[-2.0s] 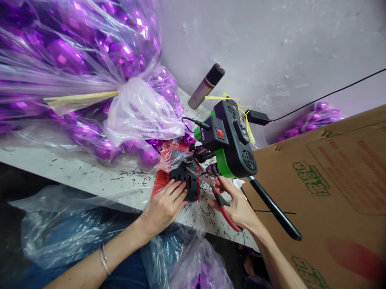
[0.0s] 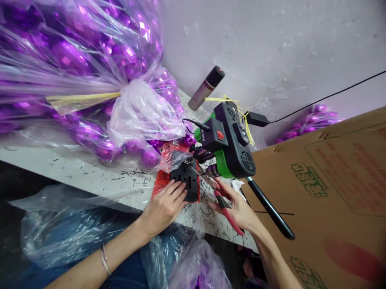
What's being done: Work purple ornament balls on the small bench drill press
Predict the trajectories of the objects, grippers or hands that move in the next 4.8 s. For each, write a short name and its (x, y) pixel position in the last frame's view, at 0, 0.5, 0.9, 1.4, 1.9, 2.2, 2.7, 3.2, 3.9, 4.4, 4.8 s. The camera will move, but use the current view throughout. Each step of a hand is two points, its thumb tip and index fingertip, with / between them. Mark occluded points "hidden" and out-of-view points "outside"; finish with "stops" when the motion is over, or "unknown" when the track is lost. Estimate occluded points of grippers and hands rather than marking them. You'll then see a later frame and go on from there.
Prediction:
red-handled scissors: (219, 197) (214, 195) (216, 198) (219, 197) (218, 199) (212, 204) (211, 205) (220, 224) (217, 225) (215, 226) (214, 229)
left hand: (186, 200)/(188, 192) (186, 201)/(188, 192) (186, 201)/(188, 191) (186, 201)/(187, 191) (186, 201)/(188, 192) (186, 201)/(188, 192) (188, 202)/(189, 193) (191, 182)/(191, 174) (196, 175)/(203, 174) (198, 178)/(203, 175) (199, 178)/(202, 176)
right hand: (210, 202)/(210, 178) (210, 200)/(212, 177) (210, 202)/(214, 178) (208, 207)/(210, 181) (208, 211)/(211, 207) (200, 214)/(199, 202) (201, 213)/(204, 188) (213, 237)/(216, 211) (208, 236)/(214, 212) (205, 237)/(211, 213) (204, 240)/(210, 216)

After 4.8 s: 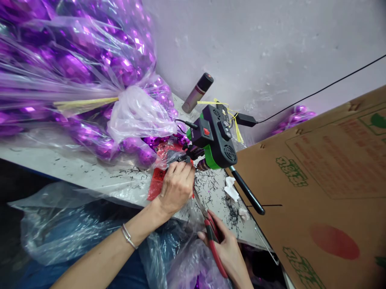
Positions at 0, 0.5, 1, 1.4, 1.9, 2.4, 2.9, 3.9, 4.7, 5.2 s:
red-handled scissors: (209, 222) (210, 222) (212, 207) (210, 199) (209, 199) (210, 197) (211, 191) stops
left hand: (192, 173)/(195, 171) (187, 169)/(190, 169) (181, 196)/(183, 189) stops
right hand: (199, 232)/(205, 211) (202, 232)/(208, 211) (209, 211)/(216, 191) (208, 203)/(215, 182) (202, 203)/(209, 184) (207, 199)/(213, 178) (212, 194)/(214, 173) (211, 195)/(213, 173) (209, 195)/(211, 173) (203, 195)/(208, 174)

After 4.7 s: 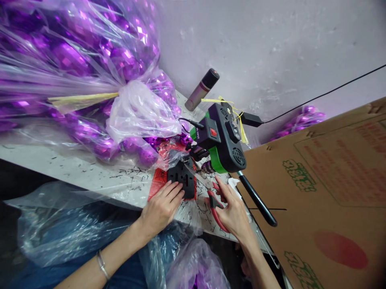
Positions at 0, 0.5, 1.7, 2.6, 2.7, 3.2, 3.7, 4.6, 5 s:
right hand: (211, 198)/(214, 175) (206, 198)/(211, 176) (206, 198)/(211, 175) (204, 198)/(211, 175) (203, 198)/(210, 175) (207, 197)/(212, 174) stops

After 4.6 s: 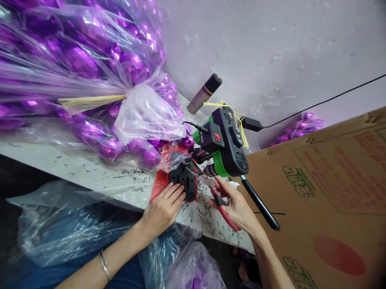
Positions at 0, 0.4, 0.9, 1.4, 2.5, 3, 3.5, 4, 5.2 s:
red-handled scissors: (215, 193) (215, 194) (216, 196) (217, 194) (225, 188) (220, 192) (216, 191) (213, 188) (214, 187)
right hand: (209, 197)/(211, 177) (208, 199)/(211, 177) (210, 199)/(214, 177) (209, 201)/(212, 179) (221, 203)/(213, 185) (215, 198)/(218, 178) (212, 193)/(214, 179) (212, 188)/(211, 177) (211, 191)/(210, 175)

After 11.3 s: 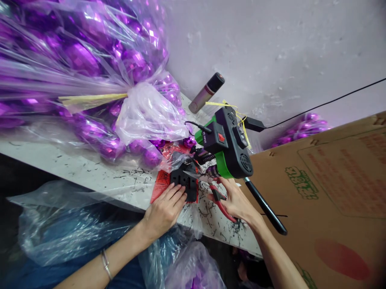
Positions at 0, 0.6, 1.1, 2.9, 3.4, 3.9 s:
red-handled scissors: (215, 189) (213, 194) (218, 187) (218, 194) (213, 198) hidden
left hand: (182, 202)/(188, 196) (183, 201)/(188, 195) (182, 202)/(188, 195) (271, 211)/(243, 177) (279, 215)/(246, 180) (262, 191)/(252, 175)

